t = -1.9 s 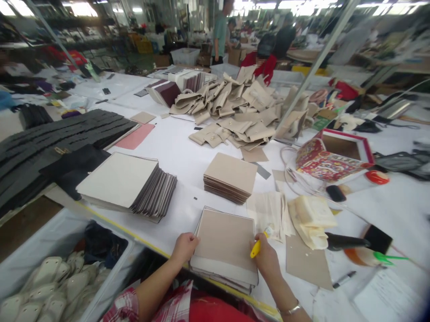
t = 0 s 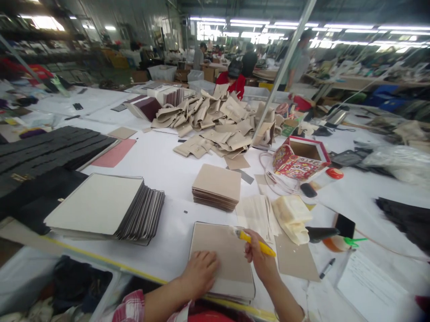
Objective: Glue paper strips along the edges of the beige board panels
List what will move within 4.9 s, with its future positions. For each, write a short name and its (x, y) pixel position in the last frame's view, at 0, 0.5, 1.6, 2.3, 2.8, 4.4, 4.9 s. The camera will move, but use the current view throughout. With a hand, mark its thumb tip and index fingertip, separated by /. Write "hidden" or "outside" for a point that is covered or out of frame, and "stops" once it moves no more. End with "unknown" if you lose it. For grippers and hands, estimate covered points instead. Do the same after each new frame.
yellow-handled glue brush: (254, 242) (267, 243) (266, 253) (266, 249) (245, 234) (250, 199) (247, 191)
single cream paper strip: hidden hidden hidden (226, 247) (218, 232) (221, 232) (221, 232)
left hand: (214, 278)/(219, 260) (210, 281)/(219, 266) (212, 281)/(219, 262) (212, 246)/(210, 249) (201, 230)/(196, 237) (189, 188)/(192, 191) (199, 199)/(201, 201)
right hand: (251, 238)/(244, 233) (260, 236)/(258, 236) (265, 250)/(261, 250) (254, 247)/(260, 242) (238, 231)/(241, 226) (241, 197)/(247, 193) (238, 190)/(244, 187)

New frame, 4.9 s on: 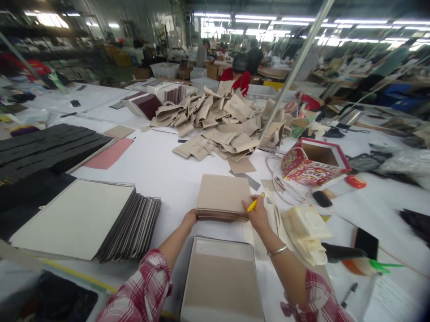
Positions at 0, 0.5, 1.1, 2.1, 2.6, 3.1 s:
yellow-handled glue brush: (255, 203) (252, 214) (249, 225) (270, 311) outside outside
beige board sheet: (222, 281) (222, 281) (222, 281) (223, 297) (224, 315) (231, 321)
stack of metal-rimmed panels with beige boards: (222, 284) (222, 284) (222, 284) (223, 306) outside outside
stack of beige board sheets: (224, 198) (224, 201) (221, 202) (222, 211) stops
single cream paper strip: (224, 250) (224, 250) (224, 250) (227, 261) (225, 271) (233, 277)
beige board sheet: (224, 192) (225, 195) (222, 196) (223, 203) stops
left hand: (199, 209)/(201, 211) (193, 209)/(195, 212) (199, 213)/(202, 211) (204, 296)/(203, 276) (207, 313)/(202, 294) (207, 302)/(200, 286)

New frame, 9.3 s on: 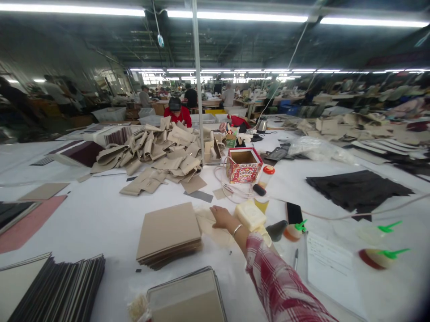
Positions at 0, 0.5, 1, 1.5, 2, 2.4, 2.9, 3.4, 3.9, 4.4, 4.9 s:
bunch of cream paper strips: (216, 229) (230, 256) (249, 294) (258, 306) (264, 311) stops

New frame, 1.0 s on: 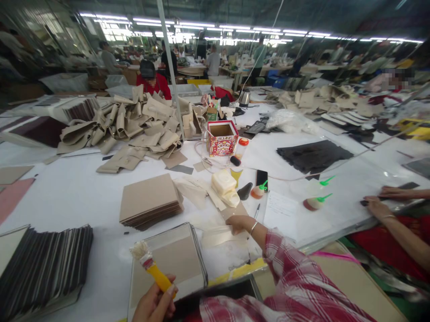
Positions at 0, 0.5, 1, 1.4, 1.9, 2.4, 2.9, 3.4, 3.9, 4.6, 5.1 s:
yellow-handled glue brush: (155, 271) (179, 263) (184, 272) (182, 275) (185, 278) (184, 280) (186, 283) (200, 274) (233, 271) (226, 252) (160, 261)
bunch of cream paper strips: (218, 234) (224, 240) stops
left hand: (174, 285)/(175, 279) (197, 283)/(197, 276) (203, 294)/(201, 286) (204, 300)/(202, 290) (209, 305)/(204, 295) (208, 307)/(203, 295) (207, 314)/(204, 301) (220, 304)/(217, 295) (254, 305)/(248, 296) (219, 298)/(217, 283) outside
right hand: (234, 234)/(228, 228) (230, 256)/(223, 245) (229, 257)/(226, 246) (234, 255)/(227, 248) (233, 252)/(227, 244) (228, 252)/(226, 242) (220, 264)/(219, 256) (251, 250)/(248, 253) outside/(282, 303) (234, 270)/(224, 263) unknown

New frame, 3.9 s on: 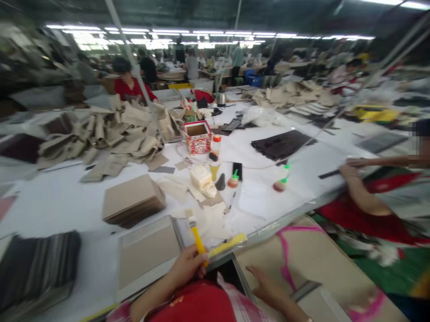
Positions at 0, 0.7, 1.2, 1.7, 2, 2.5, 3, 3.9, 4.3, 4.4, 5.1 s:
yellow-handled glue brush: (197, 237) (190, 223) (135, 236) (65, 251) (13, 262) (173, 231) (221, 188) (220, 186) (203, 176) (169, 171) (110, 176)
off-white metal-rimmed panel: (5, 245) (5, 245) (5, 245) outside outside (135, 251) (151, 244) stops
left hand: (209, 256)/(209, 254) (182, 255)/(185, 249) outside outside outside (112, 292)/(129, 271) (134, 288)/(145, 270) (141, 288)/(144, 266) (130, 218)/(127, 206) (135, 208)/(131, 196) (141, 208)/(135, 195)
right hand: (254, 282)/(246, 263) (196, 235)/(189, 232) unknown

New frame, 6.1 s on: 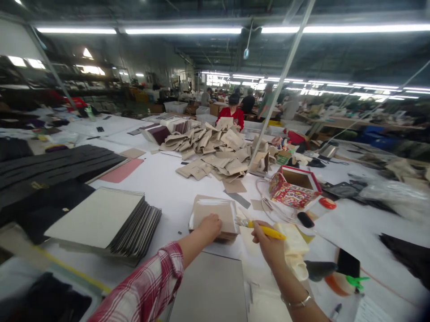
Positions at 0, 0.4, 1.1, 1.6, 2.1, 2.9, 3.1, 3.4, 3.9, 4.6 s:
yellow-handled glue brush: (262, 229) (208, 199) (259, 244) (280, 288) (259, 315) (252, 302) (251, 302) (252, 304) (254, 298) (250, 295)
beige board sheet: (214, 216) (212, 214) (212, 204) (222, 246) (211, 294) (211, 289) (209, 288) (209, 288) (212, 288) (208, 288)
left hand: (220, 231)/(218, 225) (218, 230)/(219, 227) (200, 215)/(197, 213) (191, 267)/(190, 254) (179, 293)/(178, 298) (179, 284)/(178, 289) (181, 286)/(179, 291) (181, 286)/(179, 292) (180, 286)/(179, 291) (178, 286)/(176, 290)
right hand: (253, 221)/(251, 222) (203, 197)/(203, 198) (251, 239)/(253, 239) (263, 281)/(271, 277) (246, 309)/(252, 310) (242, 297)/(246, 298) (243, 299)/(247, 299) (245, 300)/(247, 299) (242, 297)/(245, 296) (244, 298)/(247, 294)

